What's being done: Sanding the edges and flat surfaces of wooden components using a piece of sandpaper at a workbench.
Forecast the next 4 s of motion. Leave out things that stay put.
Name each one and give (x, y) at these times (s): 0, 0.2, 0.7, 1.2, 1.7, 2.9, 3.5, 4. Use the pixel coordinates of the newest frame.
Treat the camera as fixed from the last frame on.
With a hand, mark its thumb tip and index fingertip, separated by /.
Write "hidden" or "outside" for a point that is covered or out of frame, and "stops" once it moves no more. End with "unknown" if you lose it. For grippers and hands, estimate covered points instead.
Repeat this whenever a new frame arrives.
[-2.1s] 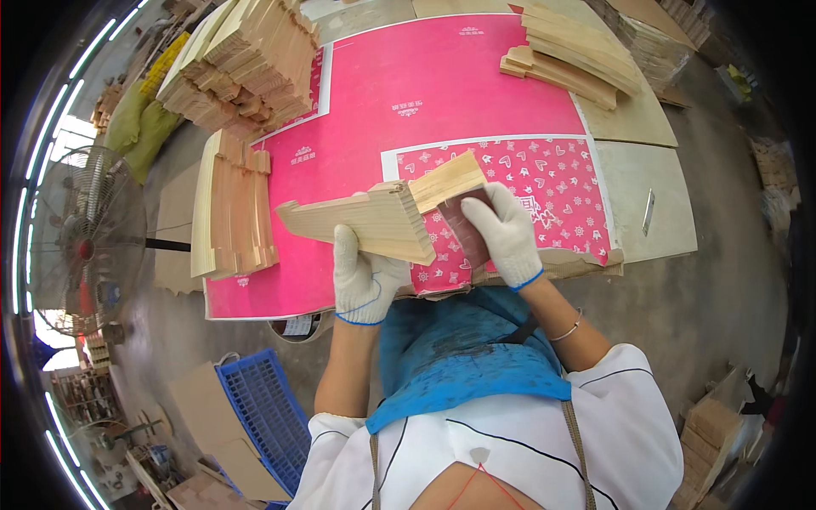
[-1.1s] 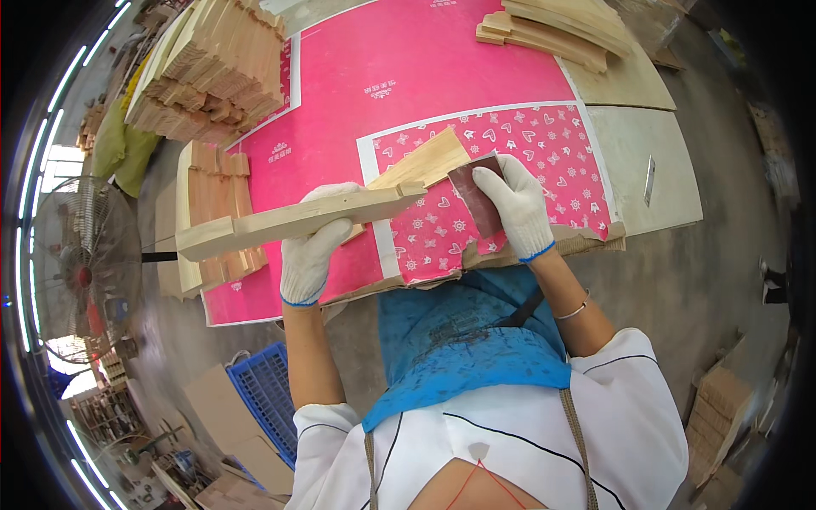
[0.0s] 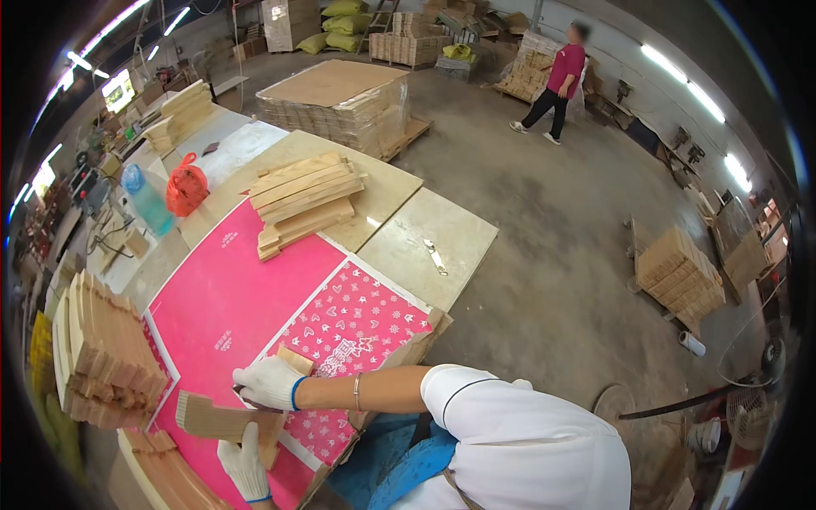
dark red sandpaper: (245, 394) (270, 413) (248, 366) (280, 370) (295, 391) (322, 379) (333, 373) (286, 356)
notched wooden slat: (229, 422) (218, 423) (285, 426) (296, 432) (296, 423) (296, 424) (296, 414) (283, 395)
left hand: (247, 430)/(243, 427) (242, 433)/(232, 423) (268, 426)/(263, 403) (278, 436)/(300, 434) (278, 427)/(300, 426) (281, 436)/(283, 418) (281, 424)/(285, 410) (305, 411)/(265, 392)
right hand: (243, 394)/(248, 390) (274, 417)/(273, 410) (236, 360)/(230, 354) (267, 378)/(265, 369) (283, 384)/(279, 379) (297, 367)/(290, 372) (313, 358)/(311, 359) (262, 353)/(267, 341)

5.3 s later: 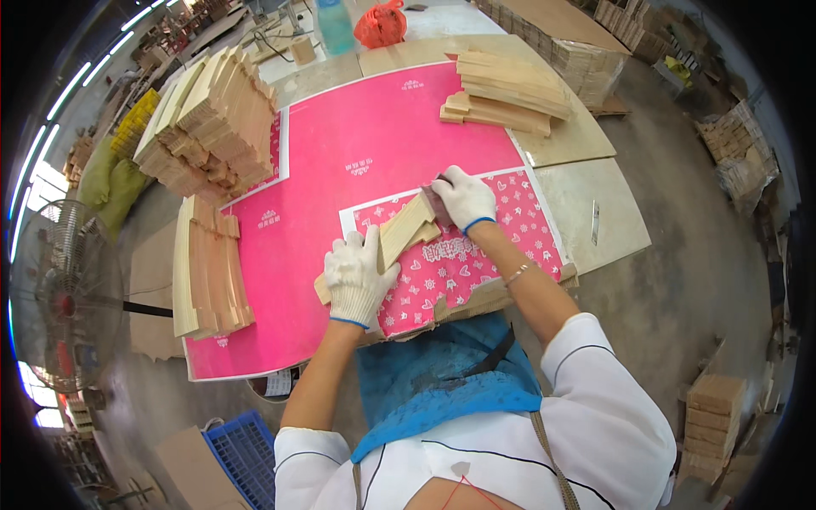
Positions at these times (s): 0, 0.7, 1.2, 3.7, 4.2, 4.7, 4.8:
dark red sandpaper: (437, 204) (490, 222) (426, 204) (440, 228) (418, 223) (434, 219) (440, 201)
notched wooden slat: (395, 237) (394, 240) (396, 247) (369, 271) (404, 269) (365, 288) (363, 290)
left hand: (395, 270)/(373, 232) (378, 255)/(376, 238) (400, 277)/(380, 240) (377, 307)/(369, 259) (399, 327)/(379, 262) (354, 296)/(387, 279) (347, 283)/(383, 274)
right hand: (440, 181)/(447, 180) (488, 202)/(493, 208) (422, 186)/(433, 186) (425, 216)/(416, 210) (417, 226)/(414, 227) (430, 194)/(425, 195) (436, 181)/(429, 180)

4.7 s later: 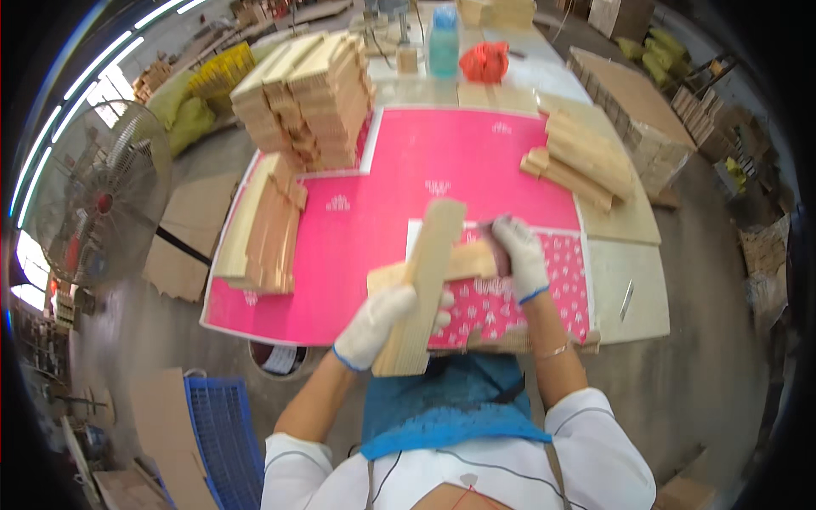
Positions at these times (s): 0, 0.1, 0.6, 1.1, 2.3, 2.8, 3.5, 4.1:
dark red sandpaper: (495, 249) (505, 235) (463, 275) (465, 288) (453, 305) (461, 283) (459, 307) (469, 306)
notched wooden slat: (422, 288) (417, 290) (423, 325) (425, 323) (426, 323) (424, 323) (416, 325) (376, 273)
left hand: (413, 290)/(441, 288) (407, 278)/(437, 283) (418, 310)/(438, 319) (422, 311)/(436, 316) (421, 311)/(438, 318) (424, 312)/(435, 315) (409, 310)/(431, 312) (384, 298)/(391, 281)
right hand: (498, 225)/(493, 225) (507, 216)/(500, 213) (461, 259)/(465, 256) (461, 272)/(469, 269) (450, 295)/(460, 291) (448, 271)/(454, 266) (454, 289)/(463, 287) (467, 283)/(458, 278)

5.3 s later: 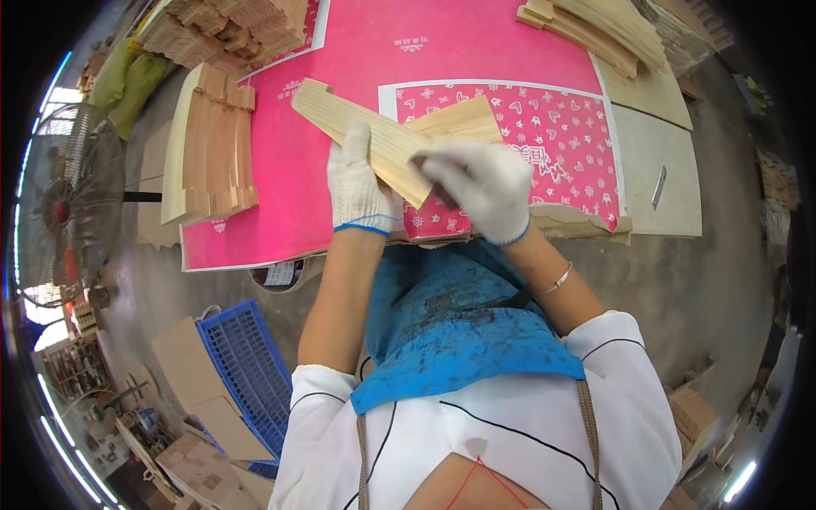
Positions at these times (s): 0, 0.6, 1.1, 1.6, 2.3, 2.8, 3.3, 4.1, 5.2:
dark red sandpaper: (436, 182) (467, 130) (436, 151) (452, 158) (432, 143) (384, 117) (389, 130) (398, 127) (432, 151)
notched wooden slat: (370, 139) (352, 126) (296, 125) (288, 130) (310, 104) (309, 99) (311, 101) (312, 101) (176, 154)
left hand: (359, 124)/(357, 117) (334, 114)/(332, 108) (290, 115)/(278, 104) (275, 126)/(274, 103) (334, 127)/(320, 115) (331, 120)/(319, 108) (336, 123)/(322, 111) (336, 124)/(321, 111) (169, 156)/(163, 130)
right hand: (432, 168)/(439, 154) (461, 117)/(472, 109) (430, 126)/(431, 120) (443, 129)/(432, 128) (426, 120)/(436, 117) (373, 101)/(392, 94) (374, 109)/(390, 99) (382, 102)/(396, 95) (421, 129)/(426, 131)

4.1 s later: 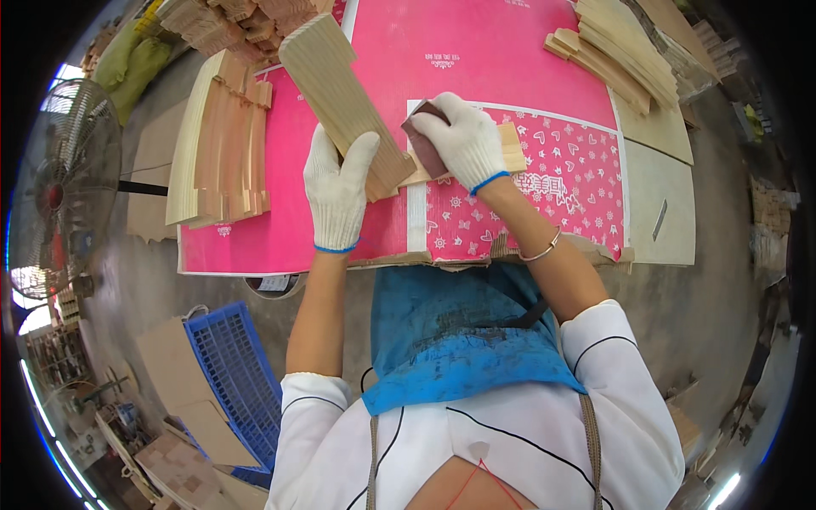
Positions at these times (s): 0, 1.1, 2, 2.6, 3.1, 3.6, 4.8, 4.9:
dark red sandpaper: (426, 143) (461, 172) (499, 165) (549, 142) (523, 175) (539, 147) (455, 129) (499, 98)
notched wooden slat: (344, 106) (195, 147) (186, 130) stops
notched wooden slat: (507, 149) (507, 149) (507, 149) (456, 159) (458, 153) (445, 135) (512, 200) (463, 146)
left hand: (370, 134)/(352, 118) (190, 147)/(180, 116) (153, 137)/(145, 129) (462, 182)/(445, 133) (458, 181)/(445, 135) (430, 148)/(417, 127) (467, 233)/(460, 159) (453, 206)/(430, 141)
right hand: (413, 116)/(425, 110) (454, 150)/(455, 151) (496, 138)/(490, 138) (555, 116)/(548, 112) (526, 153)/(533, 153) (545, 125)/(541, 128) (465, 105)/(459, 99) (494, 94)/(486, 91)

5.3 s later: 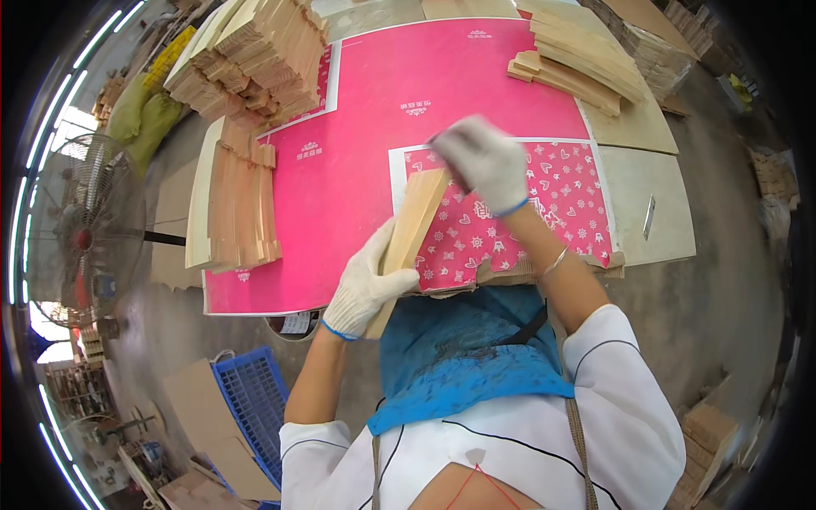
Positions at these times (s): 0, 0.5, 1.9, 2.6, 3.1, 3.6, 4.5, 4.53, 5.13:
dark red sandpaper: (450, 159) (468, 159) (445, 169) (401, 225) (392, 233) (419, 263) (411, 261) (413, 262) (403, 275)
notched wooden slat: (408, 242) (409, 256) (357, 238) (336, 317) (364, 304) (345, 235) (299, 224) (300, 226) (323, 223)
left hand: (418, 272)/(402, 217) (411, 287)/(416, 237) (372, 256)/(367, 235) (354, 289)/(348, 263) (372, 272)/(366, 244) (371, 253)/(356, 236) (354, 251)/(352, 232) (354, 252)/(352, 233) (341, 224)/(349, 212)
right hand: (439, 163)/(441, 154) (456, 143)/(457, 141) (433, 152)/(439, 153) (380, 211)/(388, 203) (372, 216)/(383, 209) (402, 244)/(413, 239) (387, 254)/(392, 237) (390, 257)/(392, 238) (403, 254)/(404, 245)

